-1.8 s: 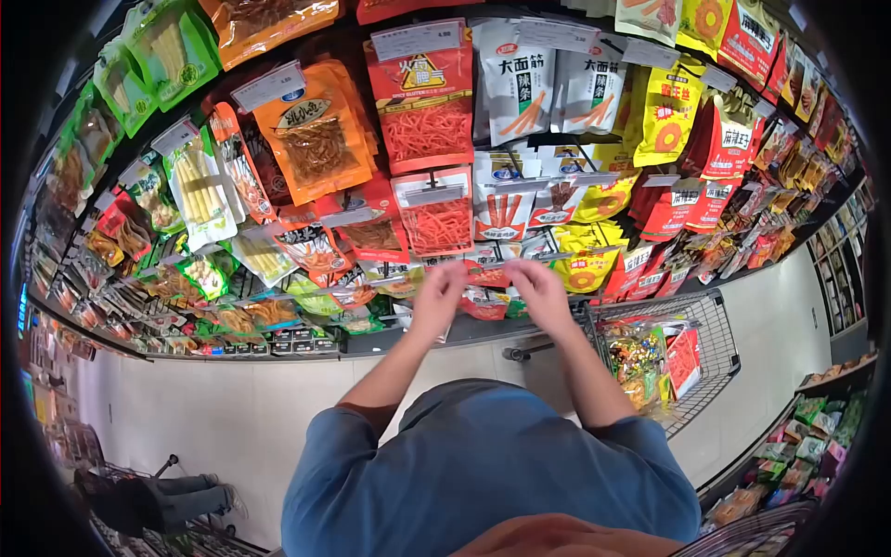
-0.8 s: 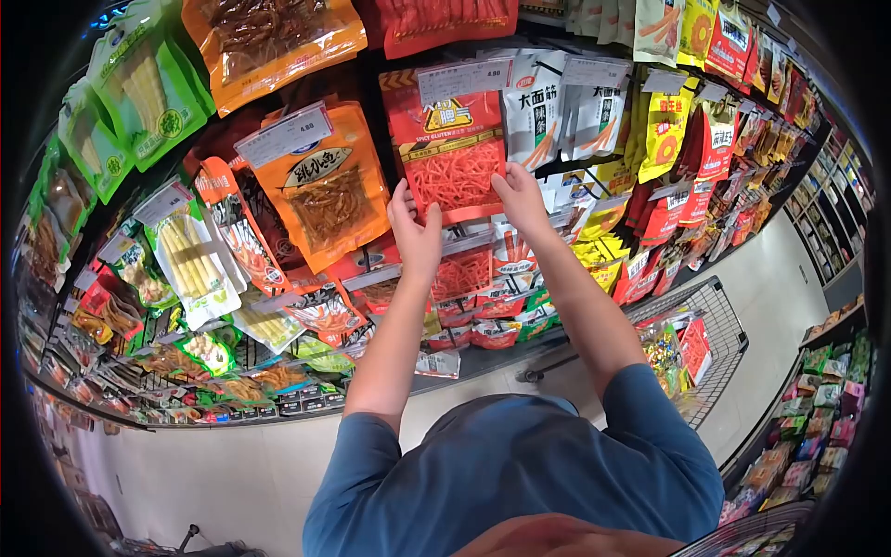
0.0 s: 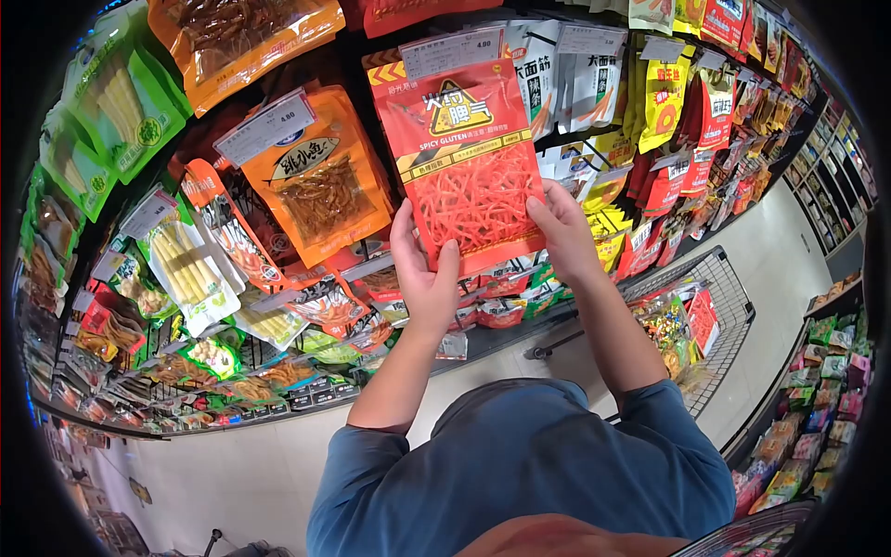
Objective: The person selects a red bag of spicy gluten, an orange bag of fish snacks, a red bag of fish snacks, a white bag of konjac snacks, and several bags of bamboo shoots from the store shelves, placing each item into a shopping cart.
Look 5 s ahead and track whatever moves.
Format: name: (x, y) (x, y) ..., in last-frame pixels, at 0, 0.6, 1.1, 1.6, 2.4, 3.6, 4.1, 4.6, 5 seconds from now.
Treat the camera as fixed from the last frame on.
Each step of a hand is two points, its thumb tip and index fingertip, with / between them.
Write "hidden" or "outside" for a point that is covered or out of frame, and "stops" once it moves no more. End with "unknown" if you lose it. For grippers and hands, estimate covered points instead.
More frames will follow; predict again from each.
red bag of spicy gluten: (461, 160) (539, 282) (589, 318) (625, 343) (659, 356) (706, 320) stops
left hand: (455, 241)/(409, 200) (514, 347)/(495, 306) (566, 359)/(578, 355) (629, 389)/(633, 382) (672, 415)/(671, 409) (655, 408)/(654, 403) (643, 416)/(644, 409) (590, 431)/(591, 422) (467, 414)/(471, 404)
right hand: (531, 197)/(522, 186) (563, 333)/(557, 313) (629, 352)/(610, 344) (670, 375)/(651, 369) (706, 404)/(700, 392) (709, 347)/(703, 344) (659, 387)/(653, 384) (634, 377)/(629, 376) (515, 394)/(510, 380)

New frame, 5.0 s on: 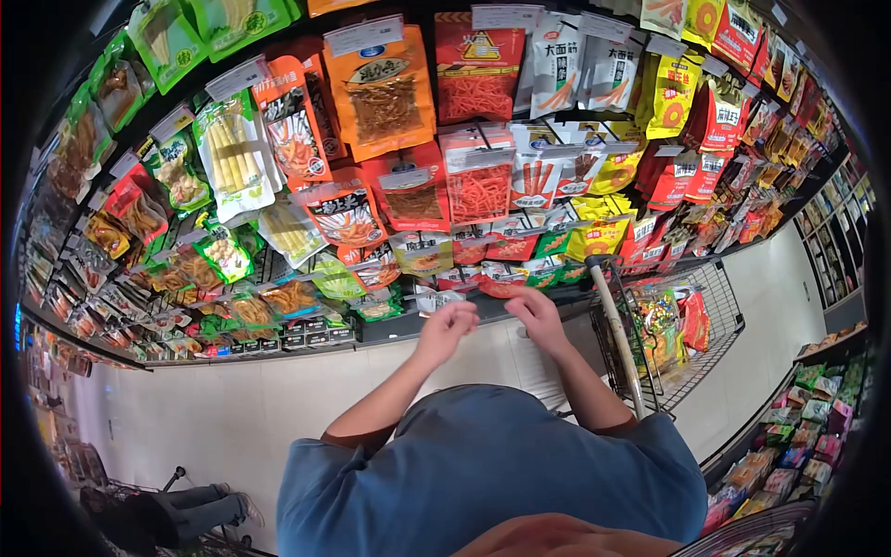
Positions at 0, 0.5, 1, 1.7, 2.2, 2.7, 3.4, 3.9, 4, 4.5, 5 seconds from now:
orange bag of fish snacks: (381, 95) (381, 95) (389, 100) (431, 253) (467, 289) (539, 313) (661, 317) (688, 288) stops
left hand: (468, 316)/(473, 309) (350, 141)/(340, 130) (353, 139)/(357, 133) (400, 291)/(403, 274) (438, 316)/(442, 301) (539, 342)/(540, 338) (605, 338)/(610, 345) (596, 335)/(600, 340) (593, 336)/(597, 338) (504, 312)/(507, 310) (394, 229)/(389, 225)
right hand: (514, 305)/(511, 293) (424, 137)/(446, 121) (408, 131)/(415, 118) (446, 277)/(444, 270) (481, 308)/(477, 300) (580, 334)/(574, 327) (693, 336)/(692, 330) (680, 306)/(673, 302) (670, 303)/(664, 299) (556, 308)/(547, 309) (443, 231)/(450, 216)

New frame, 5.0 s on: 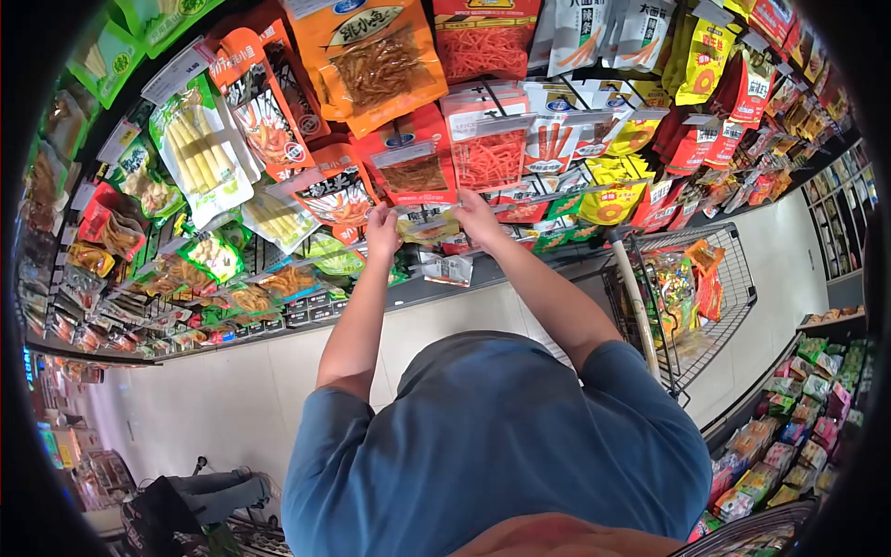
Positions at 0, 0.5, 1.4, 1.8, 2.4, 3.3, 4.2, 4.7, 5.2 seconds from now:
red bag of fish snacks: (411, 164) (413, 175) (425, 232) (459, 254) (561, 250) (624, 276) (621, 273) (617, 267) (614, 260)
left hand: (393, 209)/(388, 203) (386, 200)/(379, 194) (403, 257)/(402, 250) (431, 270)/(434, 266) (537, 270)/(541, 263) (624, 307)/(626, 298) (641, 317)/(642, 304) stops
right hand: (451, 209)/(457, 190) (437, 190)/(437, 188) (461, 249)/(454, 247) (491, 272)/(483, 269) (606, 300)/(598, 291) (671, 334)/(670, 331) (676, 341)/(675, 337) stops

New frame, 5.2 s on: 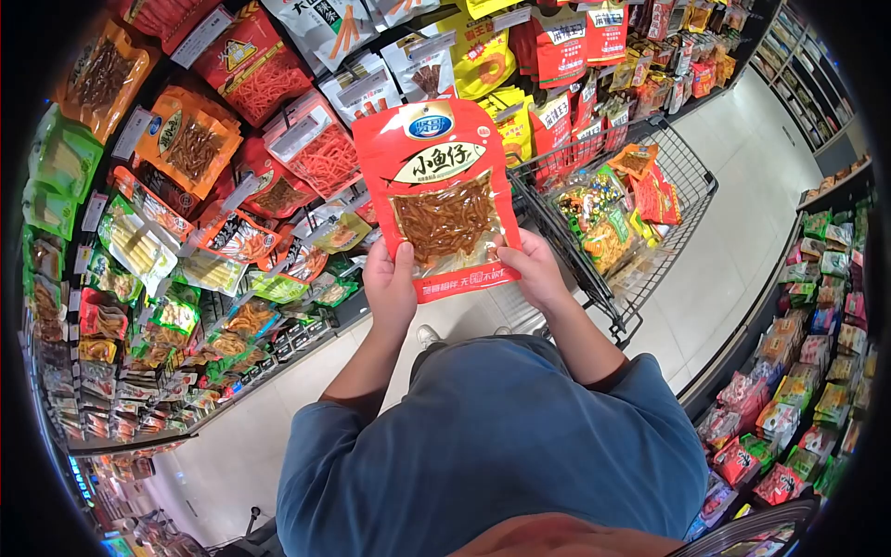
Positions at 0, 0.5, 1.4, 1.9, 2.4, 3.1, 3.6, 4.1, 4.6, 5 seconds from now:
red bag of fish snacks: (439, 199) (469, 228) (656, 195) (660, 206) stops
white and gold bag of konjac snacks: (338, 230) (338, 230) (338, 230) (338, 230) (338, 230) (338, 230) (341, 231) (340, 261) (360, 283) (373, 231)
left hand: (406, 243)/(409, 228) (442, 254)/(444, 241) (466, 271)/(469, 258) (435, 289)/(438, 280) (360, 310)/(363, 301) (306, 259)/(307, 257) (314, 240)/(316, 242) (306, 262)/(308, 269) (312, 286)/(314, 290) (292, 221)/(301, 211)
right hand: (499, 249)/(493, 244) (510, 242)/(503, 227) (650, 213)/(639, 211) (468, 254)/(461, 258) (385, 282)/(382, 285) (347, 235)/(351, 230) (343, 216)/(345, 213) (347, 233)/(349, 234) (384, 257)/(385, 256) (404, 272)/(406, 252)

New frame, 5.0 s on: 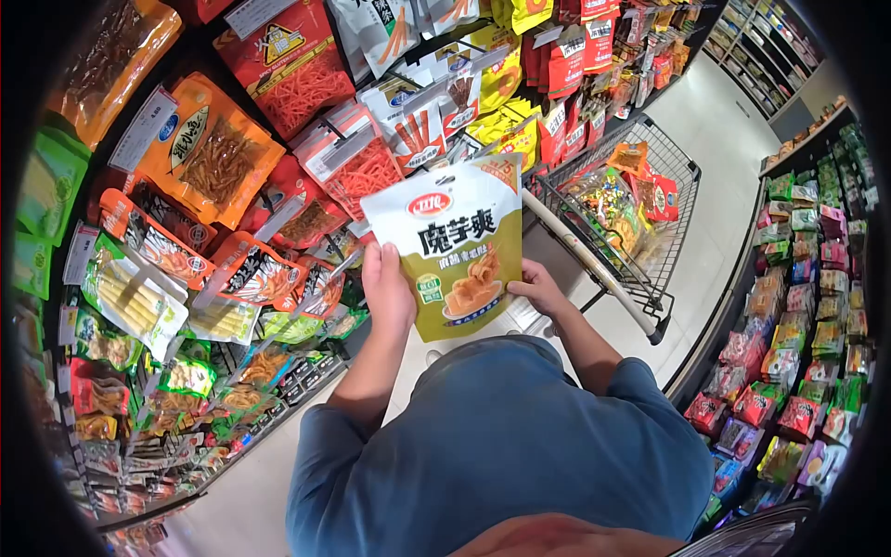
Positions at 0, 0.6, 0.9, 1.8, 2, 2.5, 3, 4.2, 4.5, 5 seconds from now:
white and gold bag of konjac snacks: (452, 251) (536, 215) (544, 218) (555, 211) (555, 214) (561, 214) (563, 207) (562, 196) (554, 209) (527, 231)
left hand: (389, 245)/(397, 233) (544, 278)/(532, 254) (557, 286)/(543, 260) (575, 283)/(562, 258) (575, 285)/(562, 259) (583, 282)/(568, 258) (590, 281)/(574, 256) (581, 263)/(568, 240) (573, 259)/(560, 238) (551, 277)/(537, 257)
right hand: (509, 288)/(499, 268) (587, 257)/(577, 246) (601, 263)/(592, 250) (618, 258)/(608, 246) (618, 258)/(608, 245) (621, 256)/(610, 243) (623, 251)/(610, 236) (626, 237)/(615, 220) (608, 235)/(599, 225) (580, 241)/(568, 237)

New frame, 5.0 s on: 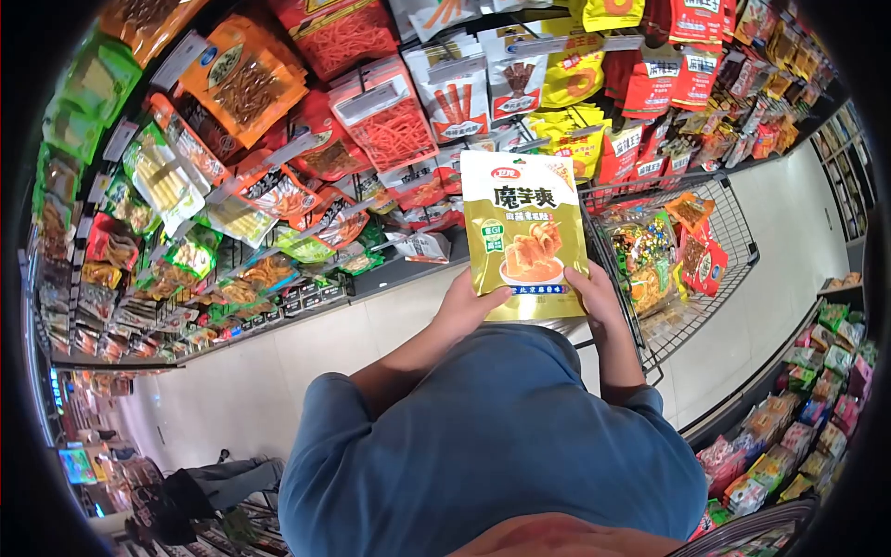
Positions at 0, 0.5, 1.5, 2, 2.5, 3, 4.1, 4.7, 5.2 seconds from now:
white and gold bag of konjac snacks: (523, 237) (521, 259) (546, 262) (656, 274) (709, 263) (683, 273) stops
left hand: (510, 292)/(507, 266) (501, 322)/(499, 293) (521, 344)/(521, 305) (540, 376)/(559, 339) (507, 338)/(516, 315) (519, 331)/(527, 309) (441, 334)/(445, 314) (331, 333)/(334, 322) (299, 298)/(301, 291)
right hand: (567, 269)/(560, 260) (562, 274)/(551, 267) (577, 282)/(563, 274) (642, 271)/(604, 265) (708, 293)/(701, 280) (692, 288)/(695, 283) (448, 289)/(442, 288) (377, 314)/(377, 312) (337, 311)/(339, 309)

